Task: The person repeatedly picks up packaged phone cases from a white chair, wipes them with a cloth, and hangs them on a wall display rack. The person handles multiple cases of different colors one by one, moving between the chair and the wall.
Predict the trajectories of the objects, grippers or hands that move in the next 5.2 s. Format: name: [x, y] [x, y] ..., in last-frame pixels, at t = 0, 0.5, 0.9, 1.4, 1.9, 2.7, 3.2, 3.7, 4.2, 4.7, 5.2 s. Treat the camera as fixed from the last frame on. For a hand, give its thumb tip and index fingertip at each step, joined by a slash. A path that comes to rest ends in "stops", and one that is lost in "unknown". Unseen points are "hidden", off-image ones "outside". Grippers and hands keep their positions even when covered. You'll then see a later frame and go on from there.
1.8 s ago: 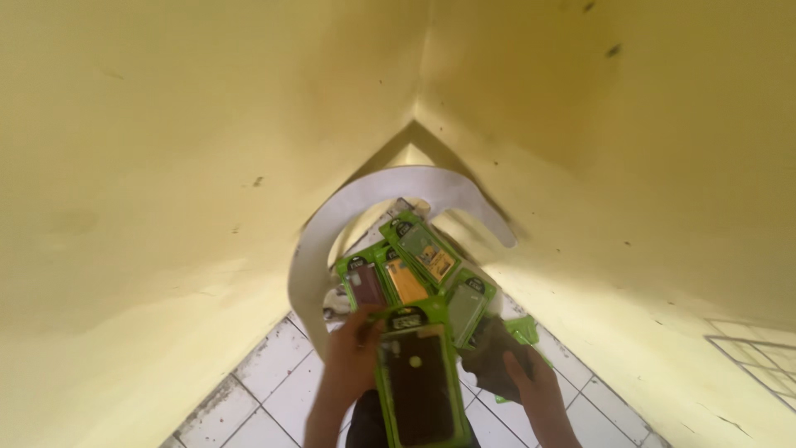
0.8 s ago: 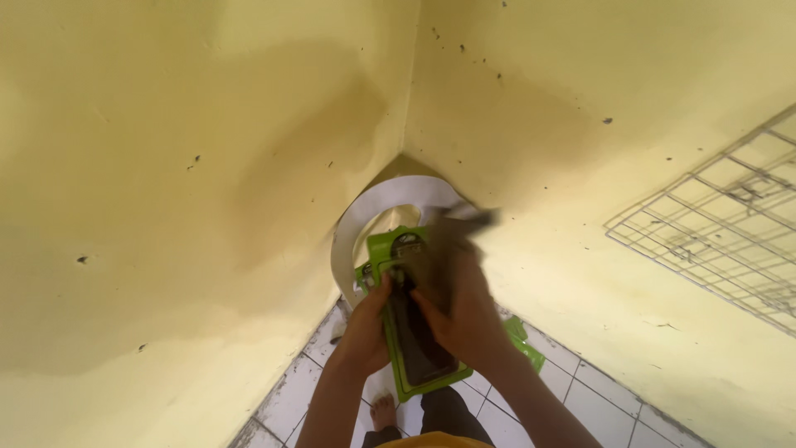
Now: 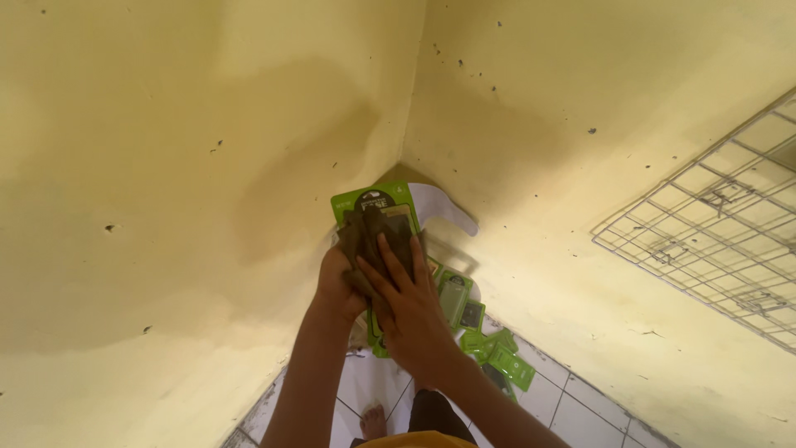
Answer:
black phone case in green package: [379, 268] [345, 194] [434, 267] [397, 284] [407, 275] [376, 252] [364, 256] [408, 282] [396, 311] [396, 327] [418, 329]
dark brown cloth: [379, 246] [398, 309] [455, 249] [442, 248] [380, 215] [380, 269] [434, 314] [426, 275] [433, 266] [418, 266] [416, 270]
left hand: [352, 226]/[383, 216] [304, 182]/[337, 170] [419, 238]/[402, 214] [380, 263]/[397, 262] [369, 245]/[399, 235] [346, 226]/[375, 218] [336, 234]/[362, 230] [392, 269]/[399, 250] [387, 319]/[379, 309] [389, 334]/[383, 332] [410, 332]/[399, 326]
right hand: [379, 295]/[359, 257] [422, 322]/[411, 301] [458, 278]/[449, 269] [461, 258]/[448, 252] [383, 251]/[369, 208] [384, 318]/[369, 281] [455, 314]/[444, 321] [415, 287]/[414, 276] [445, 288]/[440, 293] [418, 296]/[424, 288] [454, 318]/[440, 326]

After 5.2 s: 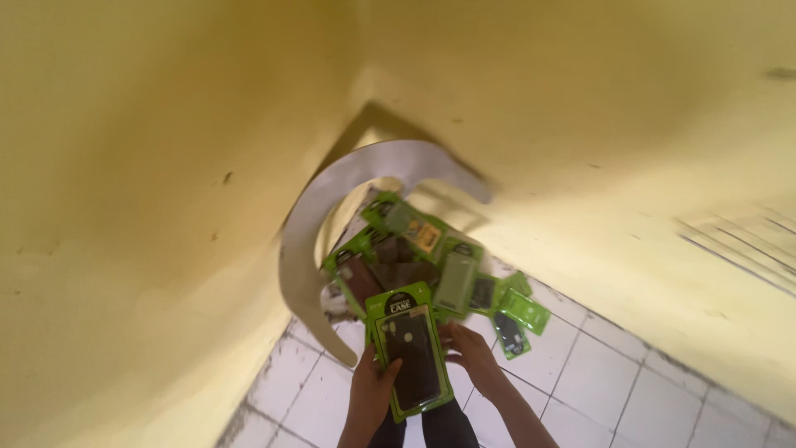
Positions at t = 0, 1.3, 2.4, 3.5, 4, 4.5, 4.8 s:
black phone case in green package: [409, 352] outside hidden hidden hidden hidden hidden
left hand: [398, 363]/[385, 348] outside unknown
right hand: [455, 327]/[438, 334] outside unknown

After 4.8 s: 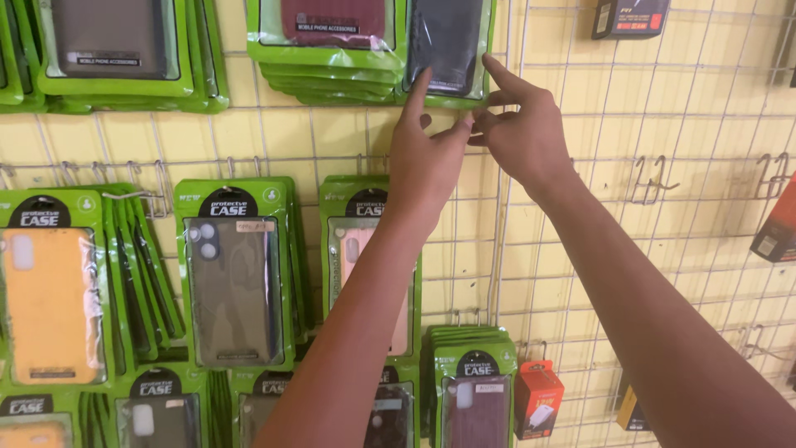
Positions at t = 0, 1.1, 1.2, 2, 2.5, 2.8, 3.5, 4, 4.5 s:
left hand: [466, 120]/[422, 73] outside outside unknown
right hand: [480, 115]/[487, 55] outside outside outside outside outside outside outside outside

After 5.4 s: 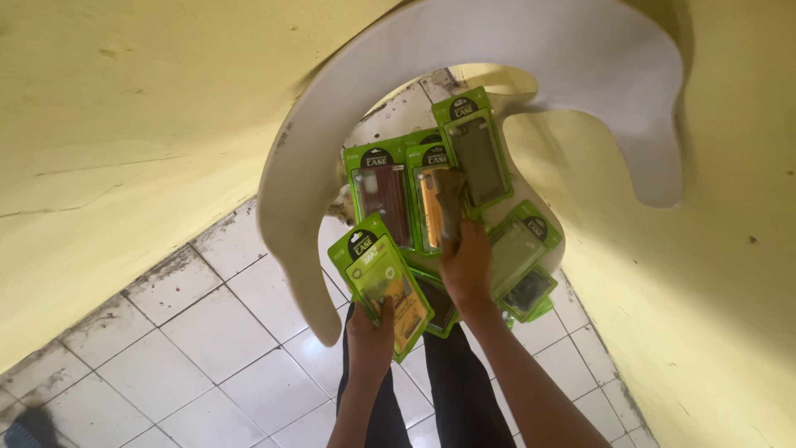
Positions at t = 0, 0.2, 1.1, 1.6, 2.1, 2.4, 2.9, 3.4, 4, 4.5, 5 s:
cartoon-print phone case in green package: [382, 286] [391, 308] outside outside outside outside outside outside outside outside [419, 426]
dark brown cloth: [450, 209] [468, 236] outside hidden hidden outside outside outside hidden hidden outside
left hand: [388, 302]/[383, 298] [391, 323]/[384, 306] outside unknown
right hand: [450, 236]/[457, 232] [485, 282]/[495, 269] outside unknown

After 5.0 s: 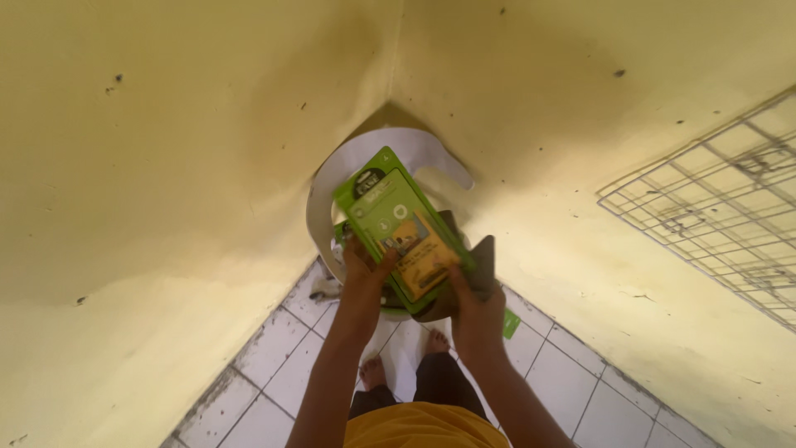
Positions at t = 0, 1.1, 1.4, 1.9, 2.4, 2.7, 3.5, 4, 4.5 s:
cartoon-print phone case in green package: [402, 231] [395, 263] [407, 263] [460, 288] [640, 401] outside outside hidden hidden
dark brown cloth: [463, 271] [418, 245] [409, 244] [394, 242] [394, 242] [394, 242] hidden hidden hidden
left hand: [391, 250]/[372, 227] [396, 280]/[398, 282] [405, 282]/[407, 283] [453, 303]/[451, 303] [602, 411]/[599, 402] outside outside unknown
right hand: [449, 272]/[451, 263] [407, 260]/[414, 240] [432, 259]/[427, 258] [486, 299]/[480, 303] [664, 435]/[645, 433] outside outside unknown

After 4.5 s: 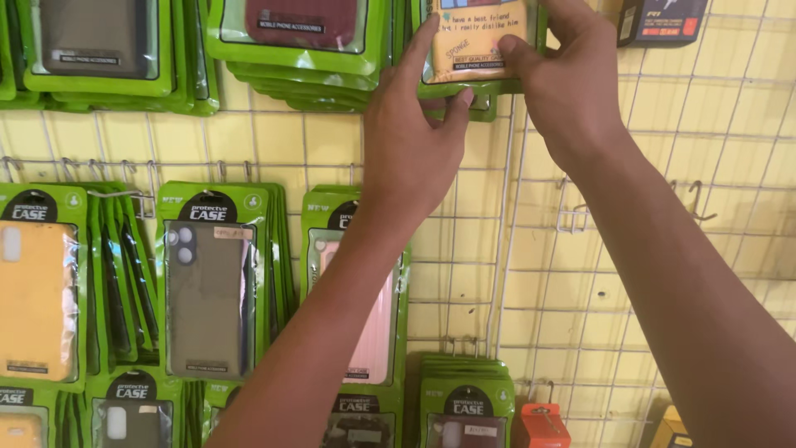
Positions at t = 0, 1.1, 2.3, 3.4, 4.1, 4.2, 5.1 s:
cartoon-print phone case in green package: [480, 15] [467, 23] [479, 37] [471, 50] hidden hidden hidden
left hand: [468, 97]/[428, 15] [460, 104]/[425, 42] outside/[504, 8] [520, 9]/[496, 25] [406, 442]/[392, 363] outside unknown
right hand: [504, 47]/outside [482, 68]/[490, 10] [489, 25]/[511, 22] [475, 74]/[498, 62] [526, 348]/[518, 288] outside/[513, 383] outside

